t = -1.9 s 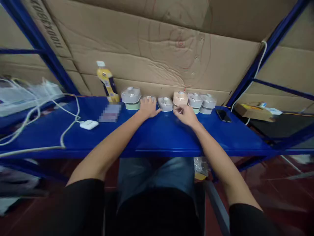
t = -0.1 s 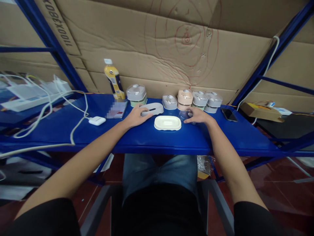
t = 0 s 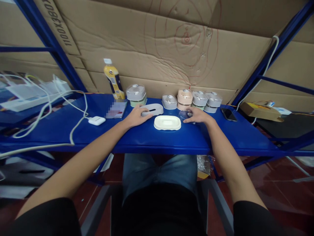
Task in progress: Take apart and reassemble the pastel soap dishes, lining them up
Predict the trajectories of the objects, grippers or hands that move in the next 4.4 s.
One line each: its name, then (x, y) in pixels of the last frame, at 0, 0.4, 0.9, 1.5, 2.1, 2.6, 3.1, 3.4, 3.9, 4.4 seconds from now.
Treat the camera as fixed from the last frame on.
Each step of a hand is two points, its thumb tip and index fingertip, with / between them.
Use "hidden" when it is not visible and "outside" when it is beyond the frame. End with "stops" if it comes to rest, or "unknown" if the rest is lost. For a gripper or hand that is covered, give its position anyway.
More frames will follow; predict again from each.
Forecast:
grey soap dish: (153, 109) (155, 104) (168, 118) (168, 119) (164, 92) (172, 94) stops
grey soap dish: (136, 92) (136, 92) (136, 92) (136, 92) (136, 92) (136, 92) (136, 92) (139, 91) (160, 98) (169, 119)
left hand: (153, 115)/(149, 114) (155, 114)/(151, 109) (167, 129)/(164, 109) (169, 131)/(165, 110) (169, 97)/(155, 89) (171, 92)/(167, 93) (167, 88)/(159, 85) (148, 91)/(126, 82) (162, 109)/(152, 89) (168, 130)/(168, 108)
right hand: (183, 123)/(182, 111) (185, 122)/(185, 110) (172, 124)/(168, 102) (167, 128)/(163, 109) (198, 91)/(194, 96) (205, 92)/(202, 98) (203, 94)/(201, 99) (202, 94)/(200, 99) (182, 101)/(186, 94) (166, 127)/(165, 108)

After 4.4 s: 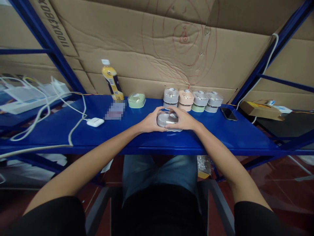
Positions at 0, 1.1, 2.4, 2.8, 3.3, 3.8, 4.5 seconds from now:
grey soap dish: (168, 119) (155, 110) (169, 120) (168, 121) (152, 112) (156, 101) (155, 101)
green soap dish: (136, 100) (136, 100) (136, 100) (136, 100) (136, 100) (136, 100) (137, 88)
left hand: (167, 131)/(167, 108) (154, 117)/(150, 115) (169, 133)/(165, 107) (169, 133)/(166, 108) (158, 120)/(146, 108) (156, 106)/(154, 99) (145, 95)/(130, 86)
right hand: (165, 128)/(164, 108) (185, 124)/(184, 112) (169, 130)/(165, 105) (168, 130)/(164, 109) (175, 111)/(176, 103) stops

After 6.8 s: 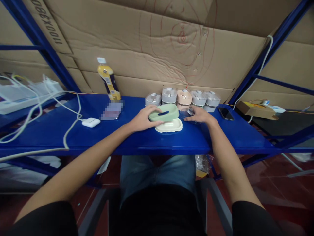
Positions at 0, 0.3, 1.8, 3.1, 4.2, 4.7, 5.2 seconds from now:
grey soap dish: (169, 94) (169, 94) (169, 94) (169, 94) (151, 93) stops
grey soap dish: (153, 100) (153, 100) (153, 100) (153, 100) (138, 104) (134, 104) (134, 104)
green soap dish: (164, 113) (170, 121) (171, 119) (154, 91) (136, 92) (135, 93) (133, 93)
grey soap dish: (169, 103) (169, 103) (169, 103) (169, 103) (152, 104) stops
peach soap dish: (184, 96) (184, 96) (184, 96) (184, 96) (166, 94) stops
peach soap dish: (183, 106) (183, 106) (183, 106) (183, 106) (166, 106) stops
grey soap dish: (199, 98) (199, 98) (199, 98) (199, 98) (182, 96) stops
green soap dish: (198, 107) (198, 107) (198, 107) (198, 107) (180, 107) stops
grey soap dish: (212, 99) (212, 99) (212, 99) (212, 99) (196, 96) (195, 96) (179, 105)
grey soap dish: (210, 109) (210, 109) (210, 109) (210, 109) (193, 107) (193, 104) (193, 104)
left hand: (163, 122)/(161, 114) (169, 130)/(168, 112) (169, 133)/(169, 103) (159, 95)/(146, 89) (130, 88)/(131, 94) (128, 88)/(126, 92) (154, 97)/(145, 83)
right hand: (184, 120)/(186, 108) (179, 119)/(179, 100) (171, 128)/(162, 109) (223, 93)/(223, 93) (193, 99)/(199, 97) (188, 102)/(200, 93) unknown

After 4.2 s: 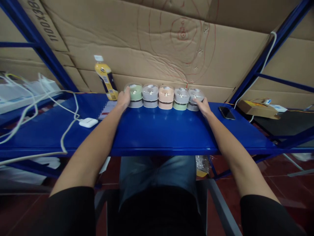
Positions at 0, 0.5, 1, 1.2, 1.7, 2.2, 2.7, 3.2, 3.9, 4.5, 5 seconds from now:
grey soap dish: (196, 96) (195, 95) (179, 104) (168, 110) (167, 119) (169, 120) (146, 110) (157, 107) (169, 120) (168, 120) (192, 120)
left hand: (129, 87)/(129, 93) (127, 87)/(124, 92) (153, 96)/(143, 82) (163, 120)/(162, 100) (171, 132)/(169, 108) (168, 127)/(169, 122) (147, 117)/(143, 114) (156, 117)/(154, 111) (170, 132)/(165, 107) (169, 132)/(162, 107) (166, 125)/(164, 112)

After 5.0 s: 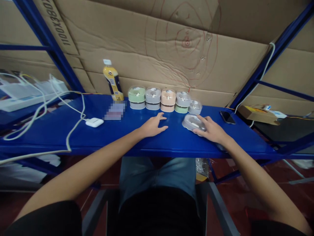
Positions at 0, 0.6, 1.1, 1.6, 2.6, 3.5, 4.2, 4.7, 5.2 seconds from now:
grey soap dish: (194, 123) (208, 108) stops
grey soap dish: (195, 107) (195, 107) (194, 108) (196, 120) (170, 121) (164, 115) (167, 120) (188, 122) (196, 108)
left hand: (168, 127)/(166, 114) (167, 126)/(167, 115) (167, 126)/(166, 115) (170, 130)/(166, 113) (168, 127)/(168, 122) (162, 122)/(159, 115) (170, 133)/(166, 108) (167, 128)/(164, 113) (166, 127)/(165, 116)
right hand: (193, 130)/(195, 116) (207, 106)/(214, 107) (193, 114)/(194, 104) (185, 120)/(193, 112) (186, 122)/(188, 111) (188, 119)/(190, 105) (166, 129)/(161, 112) (184, 126)/(190, 115) (191, 111)/(203, 105)

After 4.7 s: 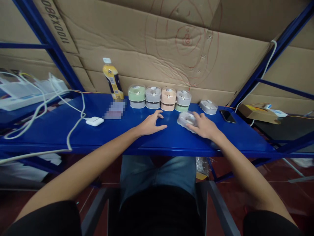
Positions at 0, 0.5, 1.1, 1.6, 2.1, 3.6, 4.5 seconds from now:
grey soap dish: (184, 98) (184, 98) (184, 98) (183, 97) (186, 94) (161, 114) (168, 120)
grey soap dish: (188, 121) (196, 107) stops
left hand: (167, 127)/(164, 112) (166, 126)/(165, 115) (166, 126)/(165, 116) (166, 127)/(165, 116) (167, 126)/(165, 115) (160, 119)/(159, 118) (165, 128)/(164, 118)
right hand: (184, 125)/(190, 114) (191, 110)/(203, 104) (196, 110)/(207, 103) (185, 100)/(194, 95) (183, 97)/(192, 94) (183, 121)/(183, 110) (183, 119)/(184, 107)

